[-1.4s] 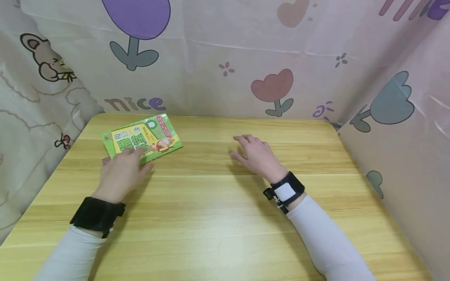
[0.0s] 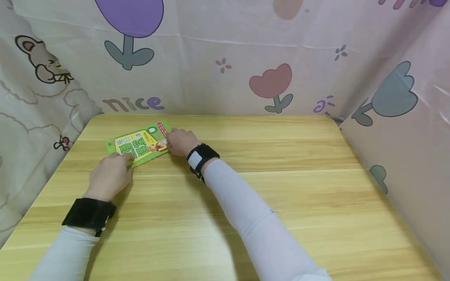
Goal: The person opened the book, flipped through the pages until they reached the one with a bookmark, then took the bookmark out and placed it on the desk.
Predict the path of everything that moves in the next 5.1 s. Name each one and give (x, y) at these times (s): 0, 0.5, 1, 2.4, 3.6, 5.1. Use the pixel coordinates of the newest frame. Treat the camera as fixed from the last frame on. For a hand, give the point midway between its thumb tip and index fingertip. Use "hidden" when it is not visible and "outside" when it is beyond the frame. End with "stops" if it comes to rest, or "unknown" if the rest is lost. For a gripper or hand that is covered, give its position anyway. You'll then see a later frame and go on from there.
green paperback book: (141, 144) (144, 146) (153, 149) (186, 160) (187, 159) (215, 162)
left hand: (125, 166) (126, 166) (131, 166) (157, 172) (157, 170) (195, 171)
right hand: (163, 145) (168, 148) (175, 155) (201, 176) (204, 152) (227, 173)

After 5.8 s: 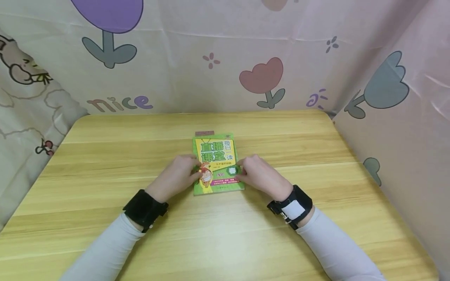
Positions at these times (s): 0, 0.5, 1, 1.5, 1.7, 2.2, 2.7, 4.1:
left hand: (198, 174) (200, 177) (202, 178) (205, 182) (209, 188) (213, 187) (217, 186) (229, 176)
right hand: (230, 176) (231, 172) (234, 168) (238, 169) (238, 168) (237, 165) stops

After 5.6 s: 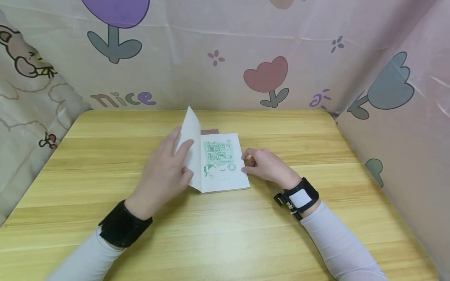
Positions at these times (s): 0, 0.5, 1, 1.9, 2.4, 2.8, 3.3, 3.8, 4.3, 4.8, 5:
green paperback book: (213, 160) (208, 159) (203, 160) (203, 162) (203, 162) (203, 162) (203, 163) stops
left hand: (182, 156) (177, 163) (173, 167) (174, 169) (174, 170) (174, 170) (174, 170) (174, 170) (176, 170) (173, 165) (170, 164)
right hand: (238, 166) (239, 166) (238, 166) (238, 167) (238, 165) (238, 165) (237, 162) (239, 165) (242, 162) (233, 149) (224, 148)

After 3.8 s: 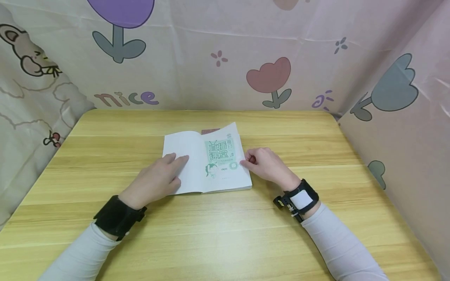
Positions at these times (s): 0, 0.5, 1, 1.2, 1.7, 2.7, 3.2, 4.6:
left hand: (176, 169) (178, 169) (175, 164) (173, 163) (167, 159) (165, 162) (159, 165) (174, 167)
right hand: (240, 165) (244, 162) (235, 149) (226, 148) (210, 155) (193, 169) (194, 173) (194, 175)

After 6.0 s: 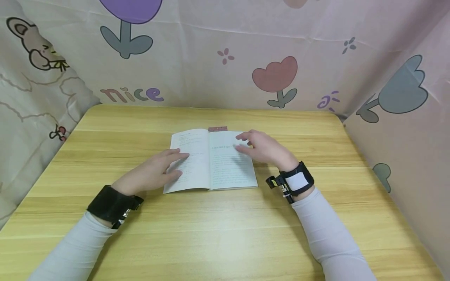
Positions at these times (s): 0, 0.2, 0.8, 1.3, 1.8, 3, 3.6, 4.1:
right hand: (232, 144) (236, 144) (239, 149) (242, 153) (236, 138) (241, 137) stops

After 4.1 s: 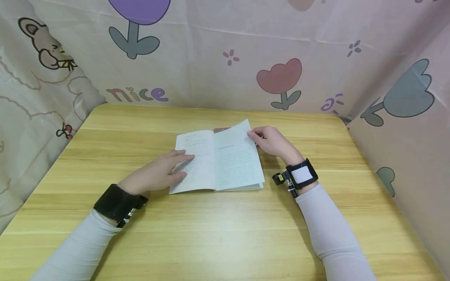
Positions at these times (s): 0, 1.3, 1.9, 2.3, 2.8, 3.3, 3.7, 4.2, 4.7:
right hand: (245, 137) (227, 142) (215, 154) (210, 162) (208, 167) (206, 169) stops

